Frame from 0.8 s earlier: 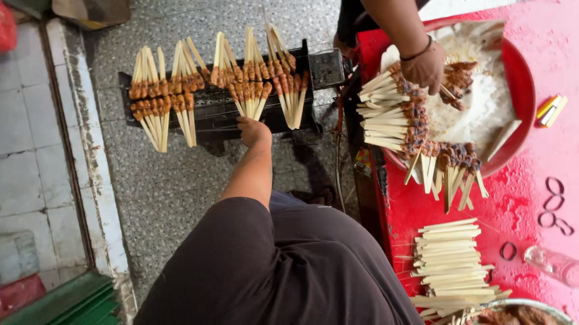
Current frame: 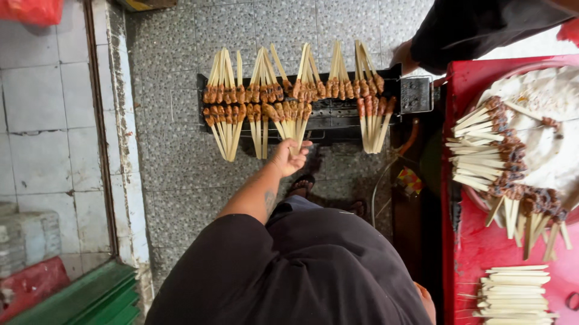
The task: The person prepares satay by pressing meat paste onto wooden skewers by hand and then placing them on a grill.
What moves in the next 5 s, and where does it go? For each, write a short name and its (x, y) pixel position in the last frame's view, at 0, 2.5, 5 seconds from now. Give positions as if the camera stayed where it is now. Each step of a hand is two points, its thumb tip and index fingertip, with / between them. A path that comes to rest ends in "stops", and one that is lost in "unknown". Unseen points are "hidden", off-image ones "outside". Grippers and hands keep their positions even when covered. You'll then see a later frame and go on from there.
bunch of reddish satay skewers: (375, 122) (343, 123) (342, 120)
left hand: (301, 150)/(312, 148) (350, 149)/(359, 148) outside
right hand: (416, 291)/(412, 289) outside/(433, 320) outside

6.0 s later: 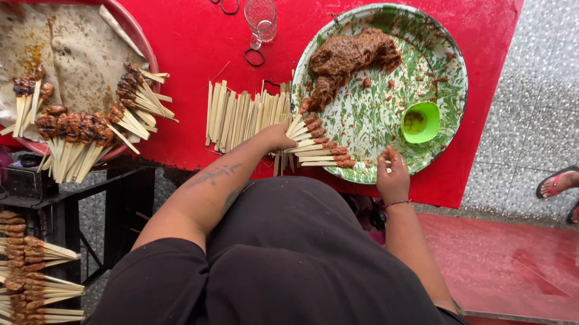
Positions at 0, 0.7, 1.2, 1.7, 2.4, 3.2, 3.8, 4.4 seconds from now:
bunch of raw satay skewers: (312, 138) (318, 139) (338, 127) (148, 184) outside outside outside outside
left hand: (299, 149)/(290, 143) (310, 155)/(305, 152) (320, 170)/(320, 170) (185, 161)/(226, 165) (14, 287)/(26, 289) (16, 287)/(27, 284) (12, 290)/(27, 283) (7, 291)/(34, 283)
right hand: (382, 163)/(389, 151) (383, 163)/(388, 152) (400, 110)/(353, 97) (243, 139)/(216, 106) outside (1, 229)/outside outside outside

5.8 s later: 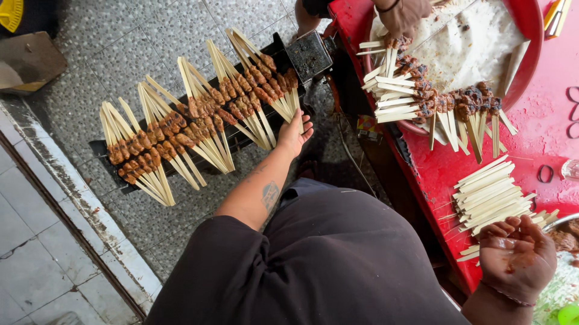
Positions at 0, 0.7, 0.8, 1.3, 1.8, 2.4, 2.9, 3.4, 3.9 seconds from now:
bunch of raw satay skewers: (282, 95) (298, 99) stops
flat wooden skewer: hidden hidden hidden hidden hidden (478, 180) (541, 228) outside outside
left hand: (300, 114)/(304, 118) (402, 178)/(400, 176) (437, 194)/(432, 192) (485, 199)/(487, 175) (481, 191)/(485, 178) (482, 202)/(477, 193) (557, 229)/(550, 230) outside outside

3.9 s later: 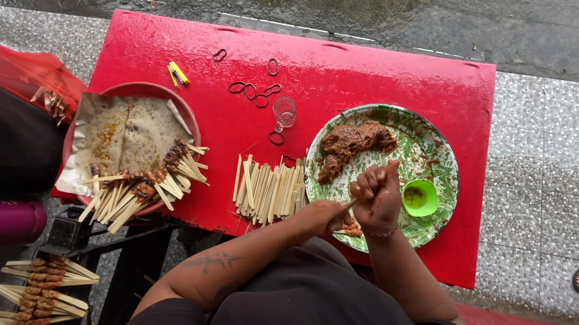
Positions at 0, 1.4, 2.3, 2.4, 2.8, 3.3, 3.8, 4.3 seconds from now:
flat wooden skewer: (351, 204) (358, 212) (330, 216) (330, 216) (330, 216) (330, 216) (330, 216) hidden
flat wooden skewer: hidden hidden hidden hidden (246, 181) (247, 171) (323, 195) (341, 209)
left hand: (350, 210)/(352, 229) (345, 224)/(345, 229) (307, 208)/(307, 205) (282, 195)/(280, 188) (256, 204)/(247, 191) (257, 203)/(256, 192) (322, 203)/(329, 199) (340, 222)/(343, 238)
right hand: (399, 165)/(383, 183) (402, 197)/(375, 196) (404, 205)/(422, 197) (407, 196)/(418, 194) (353, 151)/(362, 145) (359, 153)/(362, 151) (377, 164)/(370, 170) (388, 169)/(372, 193)

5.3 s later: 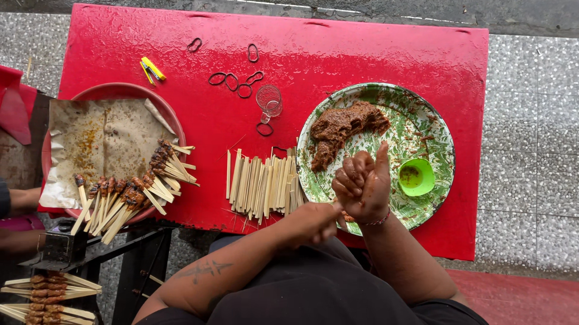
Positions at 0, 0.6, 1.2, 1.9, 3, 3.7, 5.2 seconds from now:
flat wooden skewer: (338, 208) (346, 187) (324, 194) (319, 197) (319, 197) (319, 197) hidden
flat wooden skewer: hidden hidden hidden hidden (289, 175) (294, 173) (341, 192)
left hand: (342, 211)/(344, 230) (341, 198)/(341, 209) (316, 207)/(317, 201) (249, 193)/(232, 177) (285, 196)/(290, 182) (292, 190)/(296, 184) (341, 197)/(341, 212)
right hand: (390, 149)/(365, 174) (388, 160)/(358, 161) (398, 181)/(415, 174) (331, 141)/(336, 137) (337, 150)/(342, 150) (374, 156)/(378, 164) (390, 150)/(365, 166)

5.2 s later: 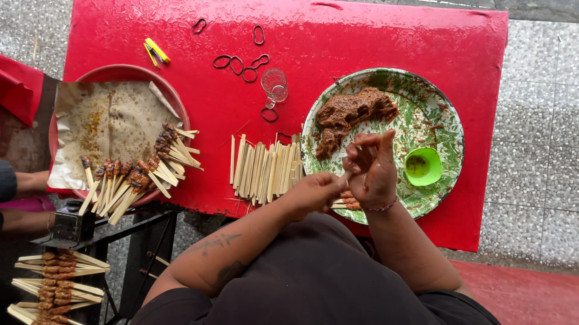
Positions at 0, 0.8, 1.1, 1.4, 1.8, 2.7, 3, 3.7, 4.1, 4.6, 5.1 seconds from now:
flat wooden skewer: (345, 179) (353, 175) (354, 176) (357, 166) (331, 172) (321, 184) (321, 184) hidden hidden hidden hidden
flat wooden skewer: hidden hidden hidden hidden hidden hidden hidden (338, 174) (321, 182) (327, 180) (327, 179)
left hand: (344, 184)/(344, 199) (350, 189)/(346, 204) (346, 189)/(347, 203) (341, 180)/(345, 191) (323, 185)/(320, 181) (263, 182)/(254, 172) (263, 179)/(259, 172) (324, 189)/(334, 189) (326, 182)/(324, 196) (326, 182)/(332, 199) (334, 189)/(336, 205)
right hand: (396, 136)/(370, 152) (400, 139)/(365, 142) (388, 140)/(368, 150) (395, 145)/(362, 149) (397, 174)/(421, 164) (348, 128)/(351, 124) (352, 136)/(354, 133) (345, 133)/(335, 151) (354, 131)/(344, 157) (365, 135)/(351, 156) (381, 136)/(361, 159)

